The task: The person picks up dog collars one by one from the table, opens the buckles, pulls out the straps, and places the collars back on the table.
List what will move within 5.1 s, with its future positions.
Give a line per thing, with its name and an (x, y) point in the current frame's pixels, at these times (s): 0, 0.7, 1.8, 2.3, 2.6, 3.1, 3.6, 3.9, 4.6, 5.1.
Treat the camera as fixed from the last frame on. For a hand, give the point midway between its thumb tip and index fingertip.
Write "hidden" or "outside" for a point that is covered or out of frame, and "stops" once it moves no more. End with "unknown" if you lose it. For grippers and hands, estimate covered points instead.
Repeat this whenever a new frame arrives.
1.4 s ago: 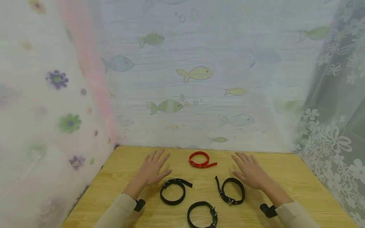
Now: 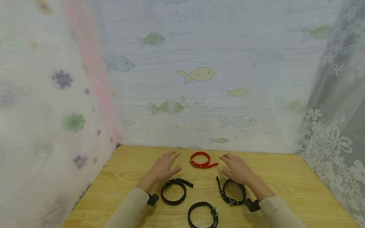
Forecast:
red dog collar: (201, 160) (201, 160) (201, 164) (201, 166) (201, 166) (201, 167) (202, 170) (203, 170) stops
left hand: (180, 160) (187, 163) (191, 163) (191, 165) (192, 164) (194, 166) (195, 169) (194, 166) (199, 169) (201, 172)
right hand: (219, 164) (211, 166) (208, 165) (207, 171) (206, 170) (206, 170) (208, 170) (208, 167) (208, 165) (208, 160)

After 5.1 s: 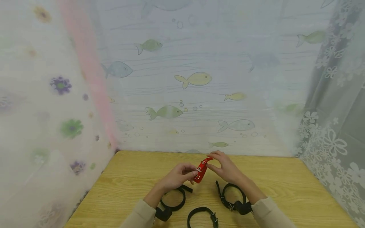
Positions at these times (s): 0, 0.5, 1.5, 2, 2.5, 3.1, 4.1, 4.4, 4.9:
red dog collar: (201, 171) (203, 170) (202, 180) (202, 181) (199, 177) (195, 175) (193, 176) (191, 172) (191, 175)
left hand: (197, 173) (201, 175) (197, 166) (195, 173) (192, 172) (194, 168) (195, 168) (191, 163) (193, 166)
right hand: (204, 161) (203, 165) (203, 178) (203, 176) (201, 173) (199, 170) (196, 171) (198, 164) (195, 167)

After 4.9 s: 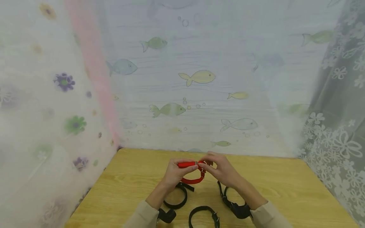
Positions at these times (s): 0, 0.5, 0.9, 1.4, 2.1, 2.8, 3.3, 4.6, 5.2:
left hand: (195, 164) (194, 161) (195, 163) (193, 163) (192, 165) (190, 162) (190, 164) (197, 171) (198, 175)
right hand: (197, 165) (201, 160) (200, 163) (202, 162) (204, 161) (208, 160) (205, 159) (202, 163) (201, 164)

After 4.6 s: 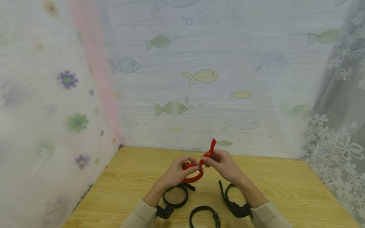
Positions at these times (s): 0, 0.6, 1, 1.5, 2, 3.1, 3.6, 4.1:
red dog collar: (196, 170) (195, 172) (195, 173) (190, 168) (190, 167) (194, 174) (197, 177) (199, 179)
left hand: (197, 167) (197, 171) (202, 172) (194, 162) (192, 159) (188, 165) (191, 166) (193, 168)
right hand: (201, 159) (200, 161) (197, 162) (199, 162) (196, 165) (207, 175) (203, 173) (200, 172)

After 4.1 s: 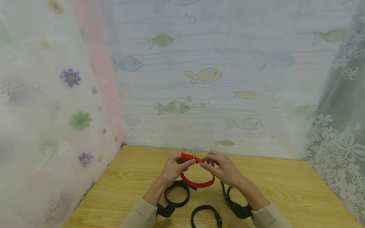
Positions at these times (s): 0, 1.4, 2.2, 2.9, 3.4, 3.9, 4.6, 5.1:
red dog collar: (197, 172) (196, 176) (200, 174) (204, 165) (207, 161) (208, 158) (212, 160) (215, 155)
left hand: (193, 161) (184, 155) (171, 154) (165, 156) (164, 157) (164, 156) (169, 155) (171, 150)
right hand: (199, 165) (207, 168) (228, 161) (238, 157) (241, 155) (241, 154) stops

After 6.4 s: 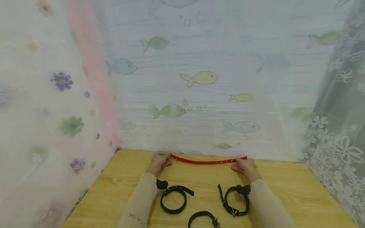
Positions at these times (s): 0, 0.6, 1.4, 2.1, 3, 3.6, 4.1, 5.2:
black dog collar: (174, 199) (174, 199) (174, 199) (174, 199) (175, 198) (181, 188) (188, 182) (191, 190)
left hand: (167, 154) (163, 158) (163, 175) (165, 188) (166, 192) (172, 182) (180, 177) (189, 178)
right hand: (235, 160) (243, 161) (225, 174) (196, 188) (184, 198) (188, 185) (195, 179) (192, 186)

